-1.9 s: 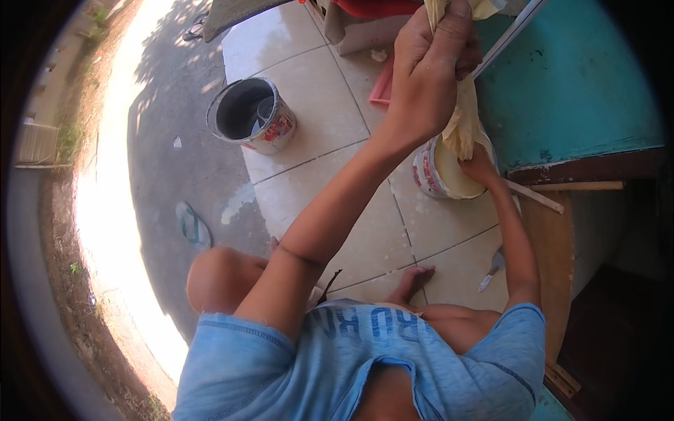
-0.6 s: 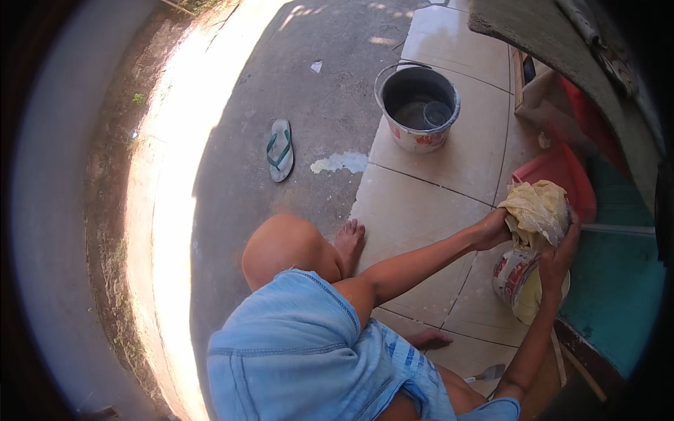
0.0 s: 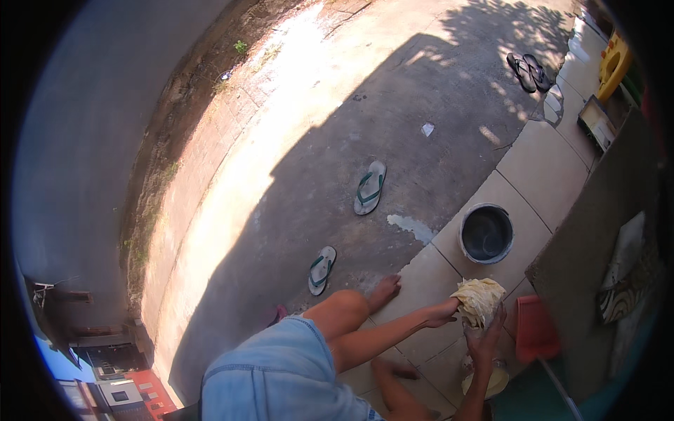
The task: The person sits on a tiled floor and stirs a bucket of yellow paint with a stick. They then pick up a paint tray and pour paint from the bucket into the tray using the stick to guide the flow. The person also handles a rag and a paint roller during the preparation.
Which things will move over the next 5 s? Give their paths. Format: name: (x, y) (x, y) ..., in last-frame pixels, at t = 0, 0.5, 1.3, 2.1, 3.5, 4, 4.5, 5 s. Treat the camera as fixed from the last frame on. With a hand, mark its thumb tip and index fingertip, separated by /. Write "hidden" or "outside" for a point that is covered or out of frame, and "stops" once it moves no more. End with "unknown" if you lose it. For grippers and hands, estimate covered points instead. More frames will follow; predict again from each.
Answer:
crumpled yellow paint-soaked sheet: (479, 301) (371, 153) (362, 9) (288, 10) hidden hidden hidden hidden
left hand: (464, 293)/(470, 296) (334, 176)/(372, 181) (219, 160)/(220, 165) (233, 74)/(229, 82) (427, 11)/(427, 15) (436, 66)/(433, 82) (473, 216)/(469, 220) (469, 200)/(464, 206)
right hand: (464, 326)/(500, 301) (376, 210)/(416, 155) (367, 14)/(381, 3) (287, 7)/(293, 10) (263, 68)/(263, 73) (316, 185)/(323, 185) (467, 224)/(468, 225) (403, 239)/(402, 245)

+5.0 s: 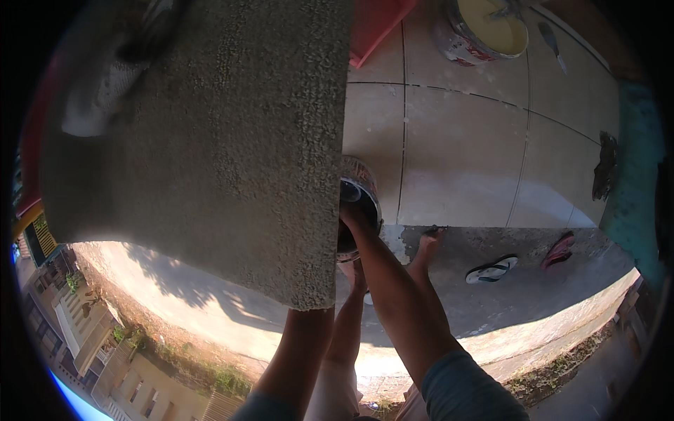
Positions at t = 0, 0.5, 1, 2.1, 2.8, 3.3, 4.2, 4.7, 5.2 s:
left hand: (322, 219)/(332, 210) (308, 208)/(321, 200) (319, 204)/(332, 199) (299, 217)/(301, 213) (277, 390)/(255, 371) (461, 323)/(445, 311) (552, 335)/(537, 344) (577, 329)/(562, 330) (603, 308)/(590, 309)
right hand: (413, 219)/(419, 211) (427, 234)/(435, 228) (424, 231)/(433, 225) (348, 216)/(361, 201) (512, 369)/(515, 365) (583, 319)/(582, 311) (621, 279)/(619, 273) (636, 236)/(633, 236) (650, 186)/(647, 189)

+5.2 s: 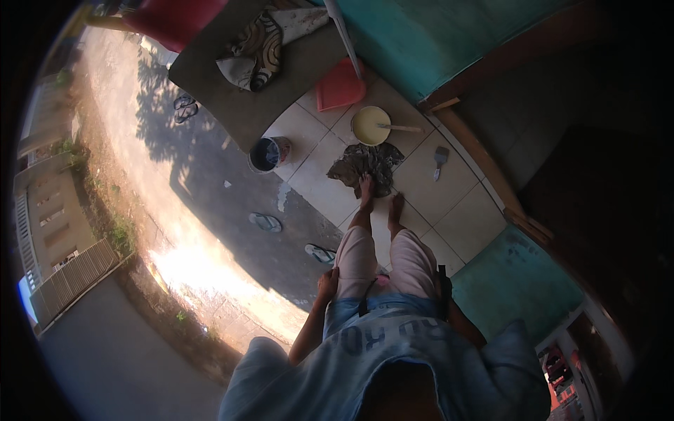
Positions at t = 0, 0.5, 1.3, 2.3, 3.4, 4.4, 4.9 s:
left hand: (335, 267)/(335, 273) (300, 280)/(303, 288) (289, 258)/(286, 255) (341, 200)/(337, 189) (350, 208)/(346, 195) stops
right hand: (440, 267)/(439, 270) (418, 260)/(418, 263) (379, 248)/(380, 246) (388, 120)/(390, 118) (387, 121)/(391, 120) (388, 140)/(388, 138) (389, 136)/(391, 134)

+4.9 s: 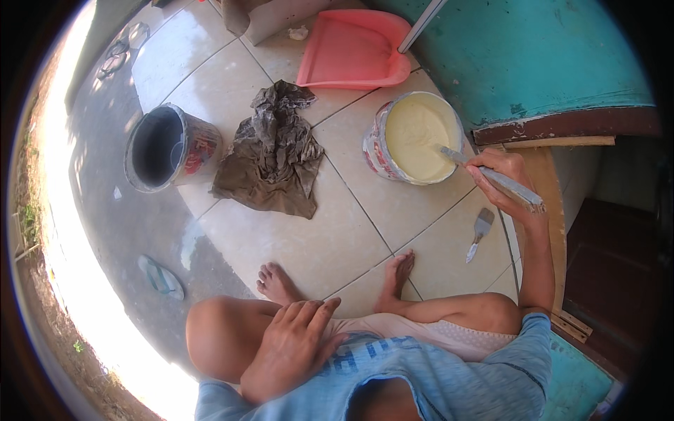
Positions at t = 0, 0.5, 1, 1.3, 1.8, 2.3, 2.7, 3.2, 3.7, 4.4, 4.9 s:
wooden stirring stick: (491, 176) (478, 166) (482, 168) (497, 165) (499, 176) (489, 152) (499, 171) (483, 166) (483, 154) (479, 156) (487, 151)
right hand: (469, 169)/(471, 166) (462, 161)/(461, 157) (466, 159)/(462, 159) (480, 160)/(480, 160) (483, 171)/(480, 173) (471, 145)/(467, 146) (475, 170)/(473, 169) (465, 168)/(462, 164) (464, 157)/(462, 152) (464, 158)/(460, 156) (469, 151)/(465, 147)

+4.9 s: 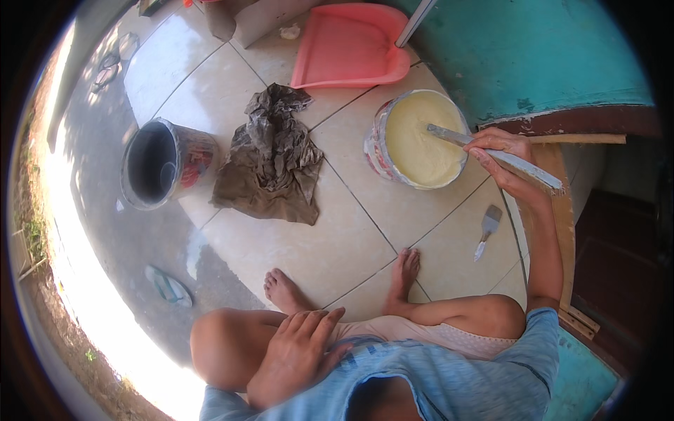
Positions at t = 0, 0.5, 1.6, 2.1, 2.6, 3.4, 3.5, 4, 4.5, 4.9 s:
wooden stirring stick: (494, 154) (497, 160) (495, 164) (500, 166) (500, 163) (497, 173) (512, 170) (510, 168) (494, 167) (519, 144)
right hand: (474, 153)/(470, 148) (477, 159)/(475, 156) (476, 162)/(472, 159) (480, 163)/(477, 160) (482, 161)/(480, 156) (480, 173)/(476, 173) (491, 166)/(486, 168) (492, 164)/(487, 165) (476, 169)/(471, 168) (494, 138)/(494, 140)

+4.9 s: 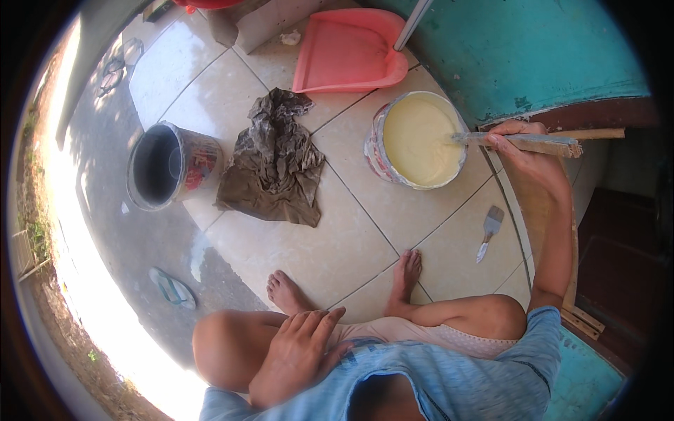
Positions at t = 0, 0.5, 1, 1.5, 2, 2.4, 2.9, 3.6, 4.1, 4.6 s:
wooden stirring stick: (516, 142) (493, 151) (478, 157) (489, 120) (497, 161) (500, 135) (482, 156) (508, 172) (484, 169) (493, 150)
right hand: (490, 137)/(491, 139) (467, 152)/(466, 155) (448, 161)/(447, 155) (462, 116)/(465, 117) (471, 168)/(470, 167) (475, 132)/(478, 134) (458, 153)/(457, 149) (484, 174)/(483, 172) (464, 172)/(462, 168) (472, 149)/(469, 147)

